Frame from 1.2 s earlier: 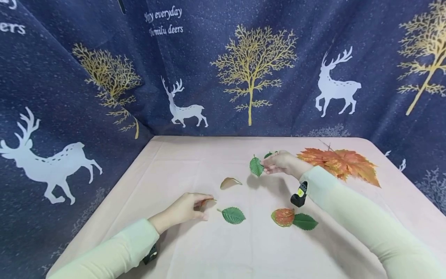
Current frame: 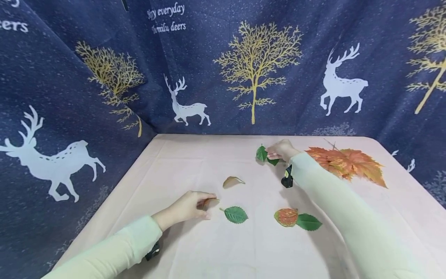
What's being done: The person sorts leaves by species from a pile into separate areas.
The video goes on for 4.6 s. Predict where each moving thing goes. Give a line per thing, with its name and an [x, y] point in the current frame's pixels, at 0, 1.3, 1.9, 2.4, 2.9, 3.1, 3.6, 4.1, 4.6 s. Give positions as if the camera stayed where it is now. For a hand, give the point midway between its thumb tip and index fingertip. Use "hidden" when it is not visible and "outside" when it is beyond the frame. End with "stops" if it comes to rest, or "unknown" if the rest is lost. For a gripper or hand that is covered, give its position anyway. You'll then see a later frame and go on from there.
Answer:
right hand: [267, 150] [272, 145] [273, 142] [272, 146] [261, 157] [256, 163] [243, 174] [240, 189] [239, 205]

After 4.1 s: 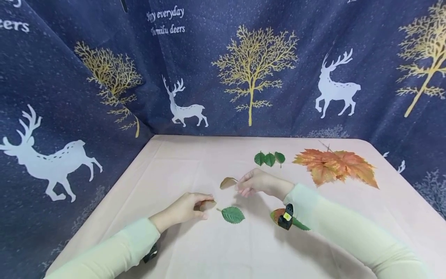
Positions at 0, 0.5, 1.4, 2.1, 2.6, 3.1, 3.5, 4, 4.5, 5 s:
green leaf: [233, 215] [233, 215] [232, 209] [235, 192] [243, 169] [249, 152] [250, 153] [249, 159] stops
right hand: [237, 189] [236, 205] [237, 207] [240, 190] [248, 172] [255, 155] [256, 154] [255, 157] [260, 155] [272, 149]

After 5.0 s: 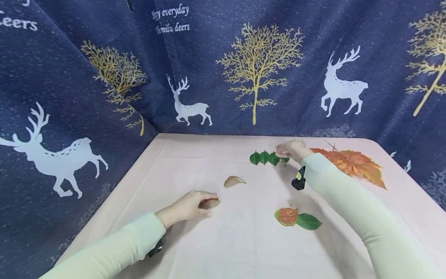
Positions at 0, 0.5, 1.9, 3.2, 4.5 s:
green leaf: [309, 222] [309, 222] [309, 222] [310, 228] [299, 193]
right hand: [277, 148] [285, 149] [303, 197] [313, 222] [302, 189]

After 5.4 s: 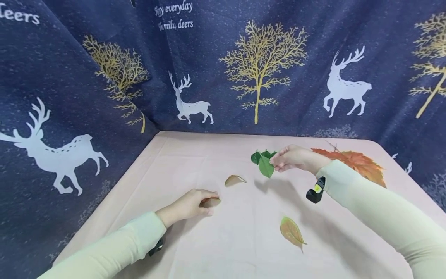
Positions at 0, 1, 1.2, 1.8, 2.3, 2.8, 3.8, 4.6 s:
green leaf: [266, 166] [246, 151] [245, 153] [244, 157] stops
right hand: [271, 165] [250, 151] unknown

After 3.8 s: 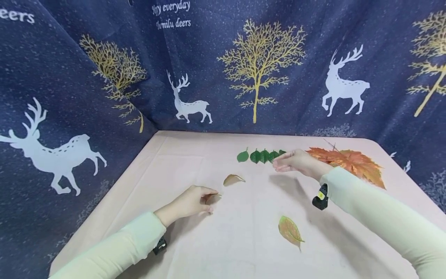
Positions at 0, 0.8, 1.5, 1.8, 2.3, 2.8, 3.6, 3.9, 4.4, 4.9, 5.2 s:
yellow-tan leaf: [212, 198] [213, 196] [213, 196] [214, 195] [212, 194] [217, 180] [221, 164] [221, 158] [221, 155] stops
left hand: [214, 202] [212, 197] [211, 198] [211, 197] [209, 193] [213, 178] [215, 161] [215, 156] stops
right hand: [275, 163] [285, 196] [290, 216] [289, 219] [289, 221] [290, 218] stops

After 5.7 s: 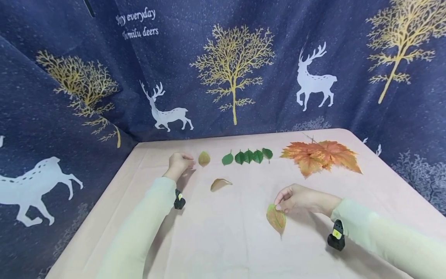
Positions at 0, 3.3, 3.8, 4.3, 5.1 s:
curled orange-brown leaf: [220, 184] [191, 160] stops
red and yellow-green leaf: [276, 219] hidden [276, 217] [275, 217] [244, 190]
left hand: [192, 162] [184, 158] stops

